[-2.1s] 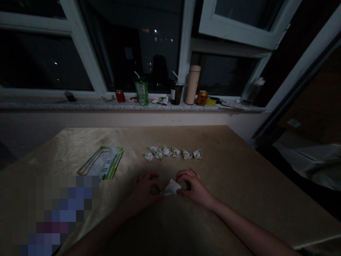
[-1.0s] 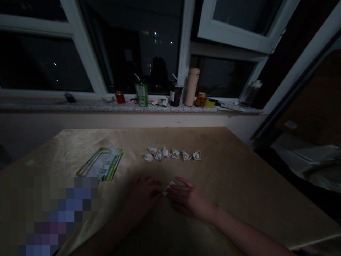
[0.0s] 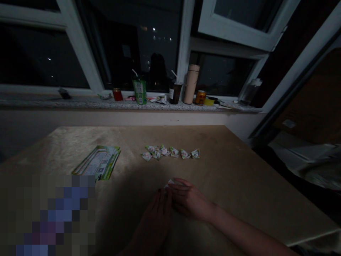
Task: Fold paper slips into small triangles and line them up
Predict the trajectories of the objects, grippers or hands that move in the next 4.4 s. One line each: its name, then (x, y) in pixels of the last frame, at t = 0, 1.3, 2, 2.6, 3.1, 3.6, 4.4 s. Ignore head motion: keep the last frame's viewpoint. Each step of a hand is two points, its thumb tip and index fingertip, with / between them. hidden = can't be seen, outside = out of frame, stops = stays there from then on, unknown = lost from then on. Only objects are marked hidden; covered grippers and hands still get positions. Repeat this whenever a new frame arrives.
left hand: (160, 212)/(170, 195) (161, 213)/(174, 193) (157, 217)/(162, 191) (156, 230)/(165, 192) (157, 225)/(166, 189) (152, 218)/(163, 194) (152, 217)/(163, 195)
right hand: (172, 205)/(164, 199) (171, 209)/(164, 196) (171, 208)/(164, 198) (172, 208)/(164, 197) (172, 208)/(164, 198) (171, 209)/(163, 198) (175, 203)/(167, 189)

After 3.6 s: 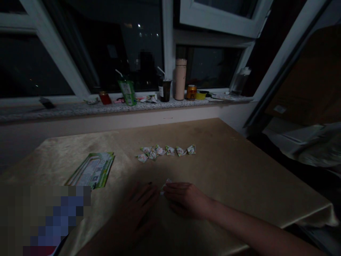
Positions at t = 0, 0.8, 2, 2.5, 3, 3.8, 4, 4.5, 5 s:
folded white and green paper slip: (165, 186) (164, 188) (171, 187) (172, 183) (172, 179) (167, 184) stops
left hand: (153, 220)/(161, 195) (152, 219)/(162, 195) (169, 193)/(173, 183) (169, 188)/(172, 182) (171, 190)/(172, 176) (168, 188)/(169, 179) (166, 187)/(168, 181) (162, 185)/(167, 173) (159, 185)/(167, 176)
right hand: (171, 208)/(162, 198) (175, 202)/(165, 189) (175, 194)/(178, 193) (175, 186)/(173, 184) (174, 182)/(171, 170) (169, 182)/(166, 177) (170, 182)/(165, 178) stops

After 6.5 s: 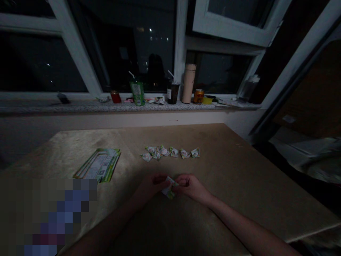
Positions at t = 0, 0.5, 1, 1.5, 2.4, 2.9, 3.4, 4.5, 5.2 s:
folded white and green paper slip: (169, 188) (171, 189) (171, 189) (171, 192) (170, 193) (171, 196) (174, 190) (174, 188) (174, 187)
left hand: (170, 183)/(169, 179) (170, 185)/(169, 182) (171, 186)/(170, 183) (171, 186)/(169, 185) (171, 182)/(170, 186) (172, 184)/(172, 188) (172, 184)/(171, 191) (169, 183)/(170, 188) (170, 185)/(167, 198)
right hand: (172, 190)/(174, 188) (175, 188)/(171, 188) (175, 187)/(173, 190) (175, 190)/(174, 193) (174, 185)/(175, 192) (172, 187)/(175, 192) (175, 183)/(178, 188) stops

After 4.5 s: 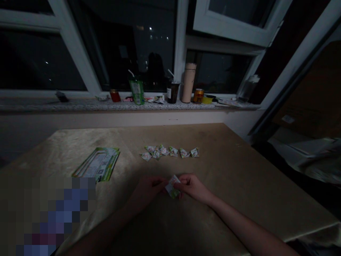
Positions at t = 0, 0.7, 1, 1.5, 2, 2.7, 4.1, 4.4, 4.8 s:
folded white and green paper slip: (173, 187) (174, 186) (171, 181) (171, 184) (170, 183) (172, 184) (171, 181) stops
left hand: (168, 182)/(170, 188) (170, 184)/(166, 198) (167, 180)/(164, 192) (166, 183)/(162, 192) (164, 184)/(164, 182) (171, 211)/(175, 182) (164, 217)/(173, 186) (162, 223)/(171, 189) (162, 221)/(171, 190)
right hand: (173, 184)/(174, 190) (173, 184)/(176, 191) (178, 179)/(179, 186) (176, 183)/(183, 191) (178, 181)/(179, 185) (175, 191)/(169, 186) (174, 203)/(167, 191) (173, 204)/(167, 192) (177, 200)/(168, 191)

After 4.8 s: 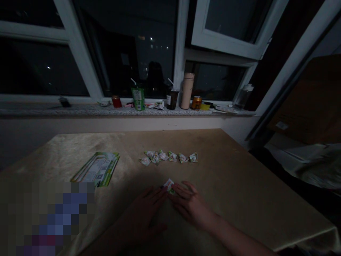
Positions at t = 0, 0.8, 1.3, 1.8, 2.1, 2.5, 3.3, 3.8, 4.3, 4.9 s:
folded white and green paper slip: (169, 186) (168, 186) (168, 187) (169, 189) (168, 190) (168, 190) (166, 192) (170, 190) (169, 193) (169, 193)
left hand: (161, 228)/(171, 195) (159, 229)/(170, 196) (159, 229)/(170, 197) (159, 214)/(170, 199) (161, 202)/(168, 199) (163, 203)/(167, 201) (168, 202)/(168, 193) (168, 192)/(168, 192) (170, 204)/(167, 194) (166, 191)/(163, 191)
right hand: (176, 205)/(168, 197) (176, 203)/(169, 196) (177, 203)/(169, 196) (175, 204)/(170, 200) (169, 207)/(170, 202) (167, 206)/(169, 205) (167, 205)/(168, 202) (170, 201)/(174, 194) (172, 196)/(175, 196) (173, 189)/(174, 190)

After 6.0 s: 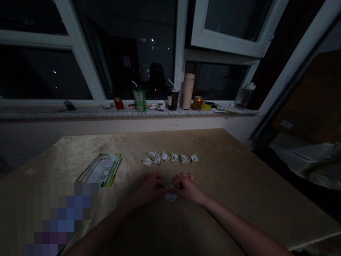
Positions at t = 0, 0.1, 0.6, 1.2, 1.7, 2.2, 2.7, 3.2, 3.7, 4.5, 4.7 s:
left hand: (166, 190)/(164, 191) (166, 189)/(164, 190) (178, 246)/(178, 205) (175, 248)/(174, 207) (177, 253)/(173, 207) outside/(174, 207) outside/(175, 201) (178, 245)/(174, 196) (178, 243)/(175, 193) (181, 246)/(176, 193) (184, 250)/(175, 193)
right hand: (168, 190)/(174, 189) (168, 189)/(175, 191) (168, 193)/(171, 191) (169, 195)/(174, 194) (169, 195)/(175, 193) (175, 191)/(178, 194) (176, 191)/(178, 193) (177, 190)/(179, 193) (177, 191)/(178, 194) (180, 192)/(185, 193) (179, 193)/(185, 194)

